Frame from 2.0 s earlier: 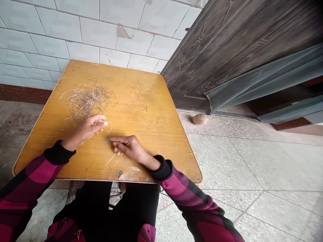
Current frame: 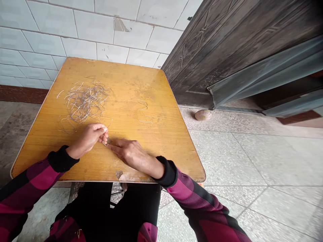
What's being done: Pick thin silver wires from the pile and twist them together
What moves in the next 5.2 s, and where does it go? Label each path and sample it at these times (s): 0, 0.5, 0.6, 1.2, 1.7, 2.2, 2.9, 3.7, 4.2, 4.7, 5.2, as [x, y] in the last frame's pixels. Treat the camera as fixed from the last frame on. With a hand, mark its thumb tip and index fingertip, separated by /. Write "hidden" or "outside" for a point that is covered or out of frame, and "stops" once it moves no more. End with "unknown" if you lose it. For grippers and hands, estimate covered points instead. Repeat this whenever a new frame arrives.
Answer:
thin bent silver wire: [107, 143] [110, 143] [110, 142] [110, 139] [116, 140] [117, 139] [116, 138] [116, 138] [116, 138] [114, 140] [109, 138]
left hand: [109, 129]/[107, 135] [109, 130]/[107, 136] [109, 129]/[107, 136] [107, 127]/[107, 126] [112, 137]/[114, 124] [114, 139]/[115, 125] [108, 130]/[109, 117] [106, 129]/[108, 123] [104, 127]/[108, 123] [105, 129]/[110, 126] [106, 127]/[112, 127]
right hand: [115, 149]/[105, 145] [117, 143]/[113, 143] [118, 142]/[114, 142] [121, 139]/[118, 140] [123, 139]/[123, 141] [121, 136]/[121, 139] [128, 132]/[125, 133] [128, 131]/[121, 130] [122, 137]/[116, 135] [115, 139]/[115, 140] [109, 140]/[114, 137]

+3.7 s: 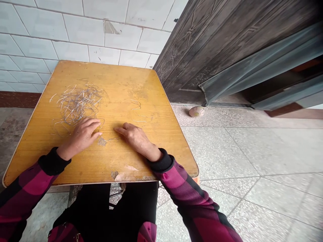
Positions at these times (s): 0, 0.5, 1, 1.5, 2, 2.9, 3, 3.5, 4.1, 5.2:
thin bent silver wire: [111, 140] [111, 140] [109, 141] [103, 139] [110, 138] [104, 133] [106, 123] [139, 105] [134, 97] [134, 97]
left hand: [101, 131]/[102, 125] [98, 129]/[102, 125] [99, 130]/[104, 128] [100, 129]/[106, 128] [100, 129]/[101, 133] [103, 129]/[103, 128] [101, 127]/[101, 125] [99, 128]/[100, 128] [97, 127]/[99, 127] [55, 123]/[53, 125]
right hand: [122, 132]/[115, 130] [116, 137]/[111, 136] [109, 140]/[110, 141] [104, 142]/[109, 139] [116, 137]/[117, 139] [108, 138]/[111, 139] [114, 132]/[116, 135] [147, 101]/[144, 106] [141, 116]/[142, 110] [65, 124]/[66, 125]

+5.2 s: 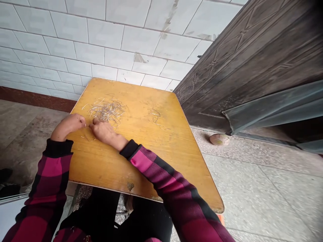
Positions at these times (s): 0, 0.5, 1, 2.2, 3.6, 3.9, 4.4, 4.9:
thin curved silver wire: [89, 125] [99, 126] [113, 124] [114, 129] [129, 141] [127, 144] [130, 153] [128, 151]
left hand: [84, 126]/[83, 128] [97, 128]/[97, 129] [111, 130]/[114, 125] [114, 129]/[114, 126] [131, 143]/[127, 146] [129, 141]/[126, 143] [129, 144]/[123, 153] [126, 142]/[125, 149]
right hand: [92, 129]/[92, 130] [102, 125]/[101, 126] [118, 120]/[118, 119] [110, 136]/[105, 134] [129, 141]/[127, 142] [127, 146]/[124, 142] [134, 156]/[130, 160] [130, 151]/[127, 153]

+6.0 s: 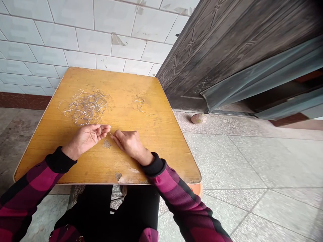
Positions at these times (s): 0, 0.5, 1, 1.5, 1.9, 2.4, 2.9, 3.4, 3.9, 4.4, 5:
thin curved silver wire: [111, 135] [105, 147] [105, 151] [102, 146] [102, 150] [104, 153] [117, 162] [117, 162] [117, 162] [123, 150] [110, 128]
thin dark silver wire: [93, 135] [90, 132] [88, 131] [90, 134] [92, 139] [92, 140] [107, 137] [110, 134] [114, 125] [119, 125] [111, 137]
left hand: [100, 126]/[101, 126] [95, 124]/[98, 121] [94, 123]/[96, 120] [97, 126]/[96, 126] [101, 132]/[99, 133] [102, 131]/[90, 137] [107, 136]/[96, 146] [107, 135]/[109, 139] [103, 130]/[99, 137] [118, 142]/[116, 146] [109, 132]/[108, 135]
right hand: [112, 136]/[116, 139] [108, 137]/[101, 135] [106, 142]/[99, 136] [107, 148]/[99, 146] [108, 154]/[101, 158] [110, 157]/[102, 158] [112, 141]/[108, 140] [114, 134]/[111, 133] [121, 126]/[118, 126] [122, 122]/[120, 121] [112, 135]/[112, 138]

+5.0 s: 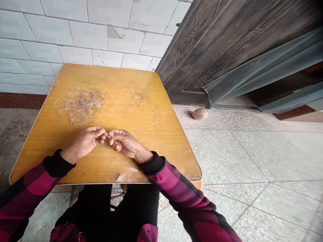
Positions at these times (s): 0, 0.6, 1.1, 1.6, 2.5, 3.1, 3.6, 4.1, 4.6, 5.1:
thin dark silver wire: [108, 136] [109, 144] [112, 143] [124, 130] [130, 129] [131, 123] hidden hidden hidden hidden
thin wavy dark wire: hidden hidden hidden hidden hidden [80, 120] [79, 129] [70, 113] [92, 121] [100, 128]
left hand: [106, 131]/[104, 134] [106, 137]/[103, 140] [108, 138]/[104, 141] [110, 139]/[106, 143] [104, 131]/[104, 132] [82, 115]/[82, 116] [75, 126]/[79, 128] [71, 107]/[69, 110] [92, 121]/[92, 124] [97, 128]/[100, 126]
right hand: [109, 134]/[109, 137] [112, 145]/[108, 147] [122, 139]/[114, 145] [134, 130]/[131, 134] [141, 136]/[139, 137] [135, 141]/[131, 142] [109, 145]/[108, 147] [110, 141]/[108, 144] [102, 130]/[102, 124] [100, 132]/[102, 126]

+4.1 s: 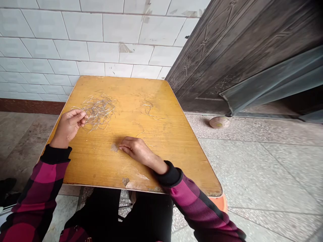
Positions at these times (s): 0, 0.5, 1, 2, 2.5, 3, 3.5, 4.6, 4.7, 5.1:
thin wavy dark wire: [88, 120] [105, 127] [111, 133] [144, 128] [158, 126] stops
short silver wire: hidden hidden hidden [105, 126] [114, 128] [104, 135] [96, 153] [118, 131] stops
left hand: [87, 114]/[85, 116] [104, 127]/[104, 129] [109, 133]/[111, 131] [105, 129]/[104, 131] [108, 133]/[108, 135] [103, 129]/[106, 130] [93, 124]/[97, 125] [119, 141]/[122, 144] [118, 140]/[121, 142] [122, 140]/[121, 145]
right hand: [120, 147]/[118, 149] [113, 135]/[113, 130] [111, 137]/[113, 132] [138, 136]/[131, 133] [120, 122]/[116, 121] [131, 110]/[131, 114] [156, 120]/[156, 122] [126, 154]/[121, 151] [127, 158]/[122, 152] [129, 161]/[127, 164]

